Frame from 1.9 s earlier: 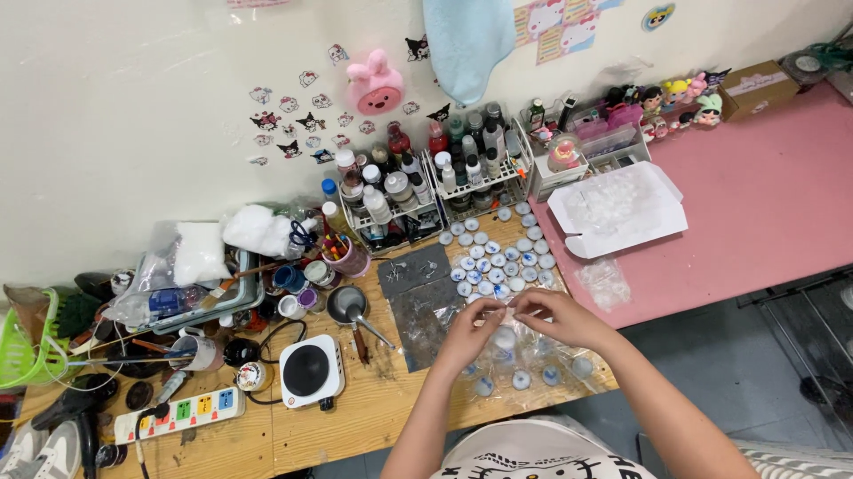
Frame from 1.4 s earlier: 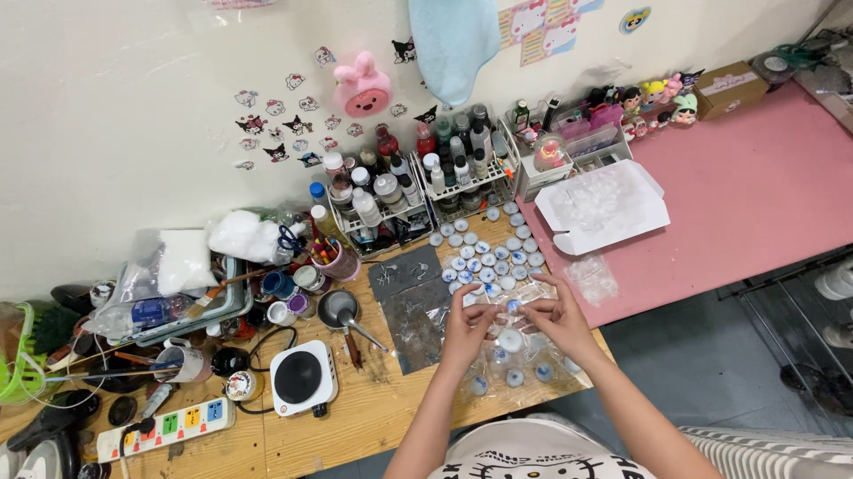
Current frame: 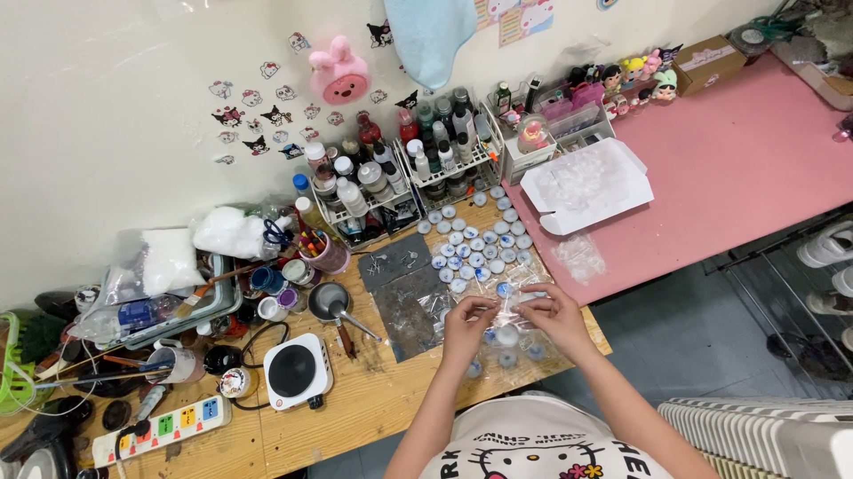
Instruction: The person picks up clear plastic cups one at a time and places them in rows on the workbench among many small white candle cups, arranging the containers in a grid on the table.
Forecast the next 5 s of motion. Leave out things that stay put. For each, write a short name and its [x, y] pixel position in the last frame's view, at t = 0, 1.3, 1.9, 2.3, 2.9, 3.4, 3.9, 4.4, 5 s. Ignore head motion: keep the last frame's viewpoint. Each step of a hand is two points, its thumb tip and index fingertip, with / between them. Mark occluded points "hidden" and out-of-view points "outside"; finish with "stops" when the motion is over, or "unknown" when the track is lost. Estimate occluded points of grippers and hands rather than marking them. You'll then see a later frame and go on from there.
tealight candle in a clear bag: [507, 335] [498, 339] [500, 319] stops
stack of small clear plastic bags: [578, 258] [578, 258] [578, 258] [575, 257] [567, 279] [586, 274] [585, 267] [600, 242] [601, 247]
left hand: [496, 311]/[494, 306] [484, 336]/[482, 330] [488, 320]/[485, 317] [549, 297]/[551, 294] [563, 279]/[557, 281] [574, 273]/[568, 274] [581, 277]/[572, 272] [564, 258]/[569, 253] [483, 275]/[483, 277]
right hand: [523, 309]/[521, 294] [514, 332]/[512, 328] [561, 290]/[575, 283] [583, 284]/[587, 271] [583, 283]/[588, 269] [645, 215]/[646, 208] [674, 176]/[676, 170] [624, 234]/[612, 243] [606, 257]/[601, 255]

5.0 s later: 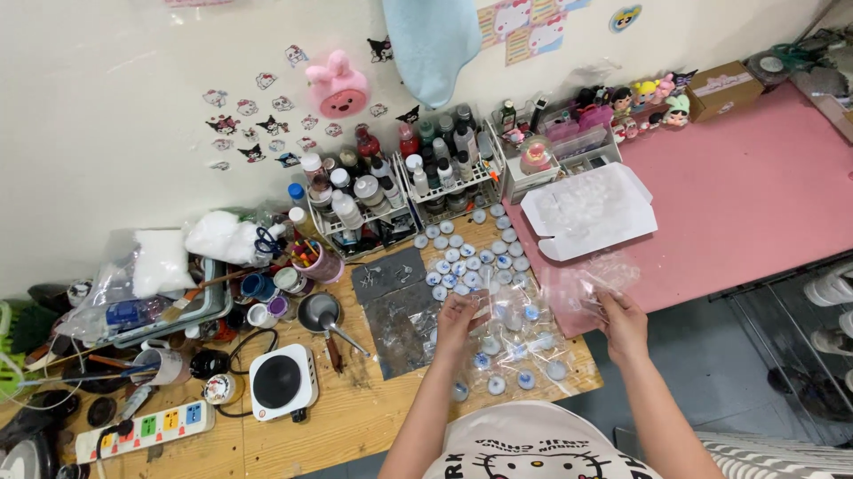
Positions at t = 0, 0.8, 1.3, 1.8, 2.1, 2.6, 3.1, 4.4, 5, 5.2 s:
stack of small clear plastic bags: [598, 282] [614, 274] stops
small clear plastic bag: [496, 303] [483, 352] [484, 368] [483, 366] [483, 363] [475, 361] [465, 346] [469, 316] [455, 309] [455, 305]
left hand: [474, 303]/[474, 305] [469, 344]/[472, 334] [476, 362]/[476, 354] [472, 360]/[466, 347] [466, 360]/[457, 346] [457, 356]/[458, 351] [451, 333]/[445, 323] [457, 324]/[453, 319] [442, 301]/[440, 305] [441, 301]/[442, 294]
right hand: [602, 293]/[598, 290] [494, 344]/[491, 334] [493, 355]/[486, 350] [490, 346]/[485, 347] [488, 344]/[483, 342] [481, 342]/[480, 343] [471, 340]/[473, 332] [474, 285]/[467, 289] [470, 252]/[474, 234] [469, 253]/[475, 235]

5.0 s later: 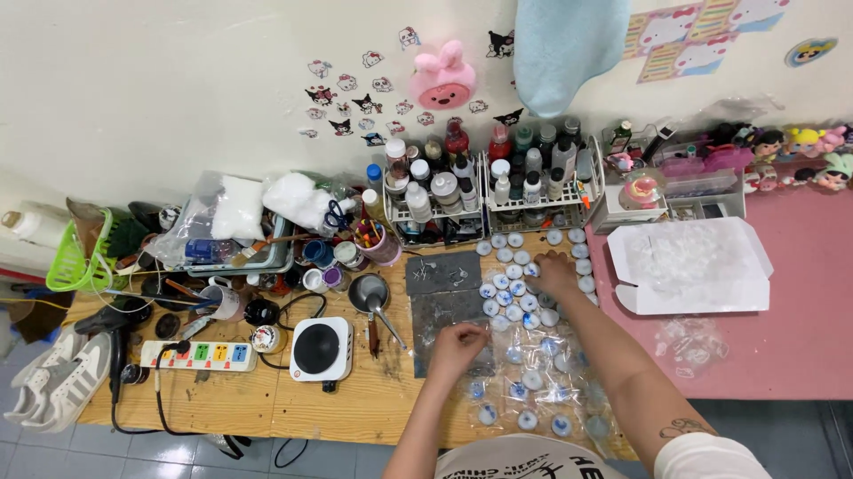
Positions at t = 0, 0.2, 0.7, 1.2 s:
small clear plastic bag: [497, 347] [498, 345] [508, 344] [509, 368]
white and blue tealight candle: hidden hidden [527, 279] [497, 349]
left hand: [486, 335]/[482, 337] [485, 337]/[487, 329] [492, 340]/[497, 322] [501, 357]/[499, 328]
right hand: [527, 282]/[537, 263] [526, 282]/[537, 263] [525, 298]/[521, 267] [521, 352]/[495, 334]

